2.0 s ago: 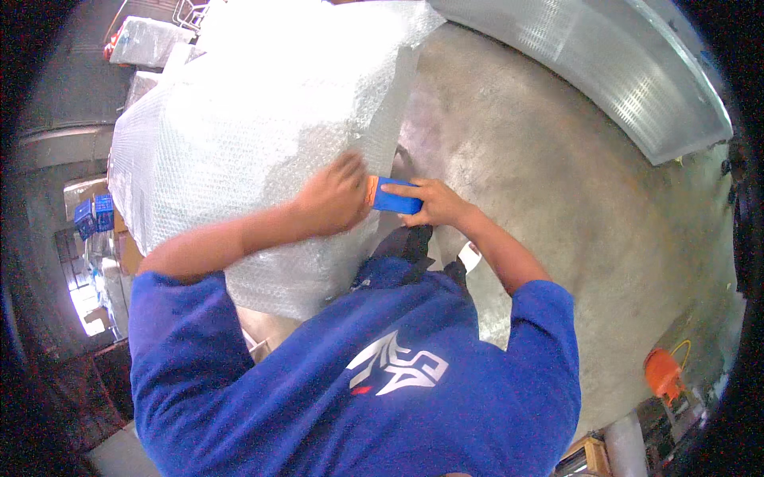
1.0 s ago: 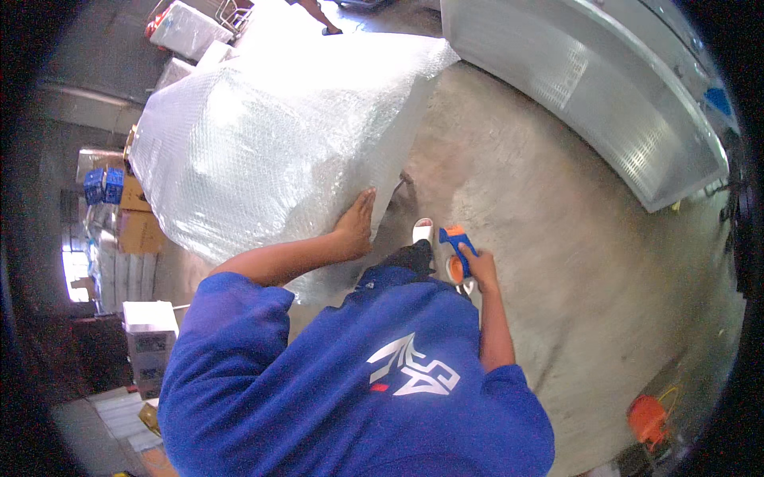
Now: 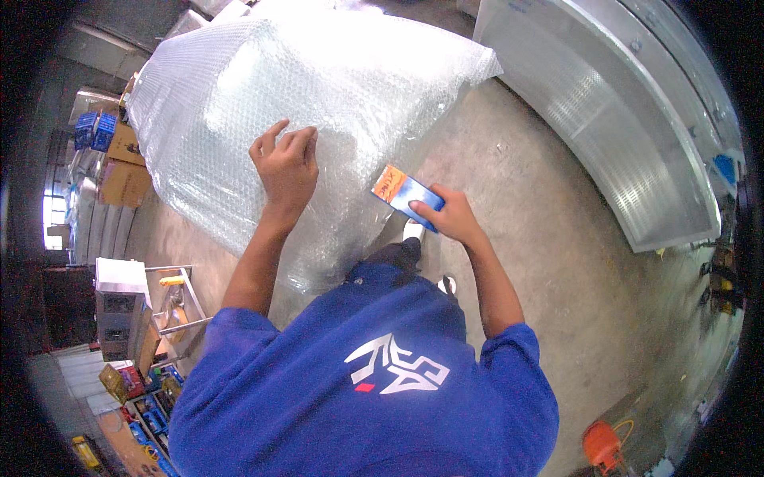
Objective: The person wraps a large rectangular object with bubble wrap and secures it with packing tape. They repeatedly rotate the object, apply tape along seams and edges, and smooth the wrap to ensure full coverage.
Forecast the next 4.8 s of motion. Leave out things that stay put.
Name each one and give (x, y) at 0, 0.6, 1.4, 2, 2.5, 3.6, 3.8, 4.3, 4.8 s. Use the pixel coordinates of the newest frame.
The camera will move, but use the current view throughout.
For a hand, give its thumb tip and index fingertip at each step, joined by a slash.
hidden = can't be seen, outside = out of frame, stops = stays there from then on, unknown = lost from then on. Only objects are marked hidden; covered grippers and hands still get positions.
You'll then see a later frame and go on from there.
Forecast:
blue and orange tape dispenser: (407, 197) (419, 215) (432, 140) (445, 40) (191, 62) (200, 53) (200, 53) (198, 55) (371, 57)
left hand: (311, 137)/(307, 125) (382, 213)/(395, 187) (366, 208)/(380, 175) (423, 170)/(401, 125) (415, 164)/(377, 124) (412, 163)/(399, 115) (423, 159)/(410, 121) (423, 152)/(419, 118) (424, 152)/(420, 124)
right hand: (414, 207)/(424, 204) (417, 217)/(424, 217) (425, 214)/(430, 207) (449, 56)/(463, 51) (195, 68)/(192, 49) (432, 99)/(434, 106) (452, 85)/(460, 92) (204, 70)/(181, 65) (375, 67)/(367, 41)

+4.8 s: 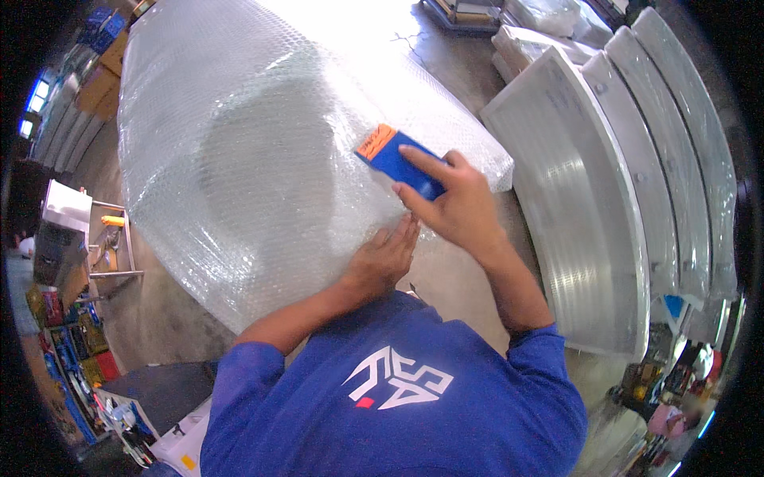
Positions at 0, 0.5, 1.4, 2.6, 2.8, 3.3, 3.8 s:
blue and orange tape dispenser: (401, 162) (402, 183) (462, 252) (429, 241) (427, 240) (415, 246) (420, 246)
left hand: (404, 255)/(411, 226) (404, 263)/(404, 234) (403, 212)/(411, 176) (353, 130)/(351, 105) (353, 123)/(349, 85) (385, 242)/(411, 221) (378, 241)/(401, 220)
right hand: (401, 186)/(407, 144) (401, 210)/(407, 175) (458, 282)/(478, 245) (426, 272)/(444, 233) (422, 270)/(438, 236) (409, 269)/(422, 240) (415, 268)/(421, 237)

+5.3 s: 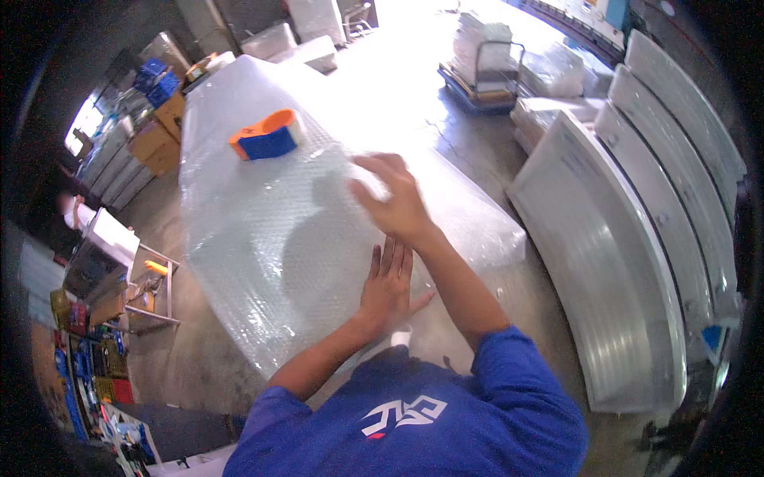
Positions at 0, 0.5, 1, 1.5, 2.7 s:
large bubble wrap sheet: (316, 215) (327, 222) (329, 229) stops
left hand: (428, 288)/(401, 239) (425, 302)/(408, 254) (428, 295)/(407, 251) (428, 292)/(409, 252) (413, 301)/(412, 268)
right hand: (364, 189)/(363, 168) (492, 255)/(471, 260) (479, 254)/(462, 252) (472, 270)/(460, 262) (443, 291)/(428, 288)

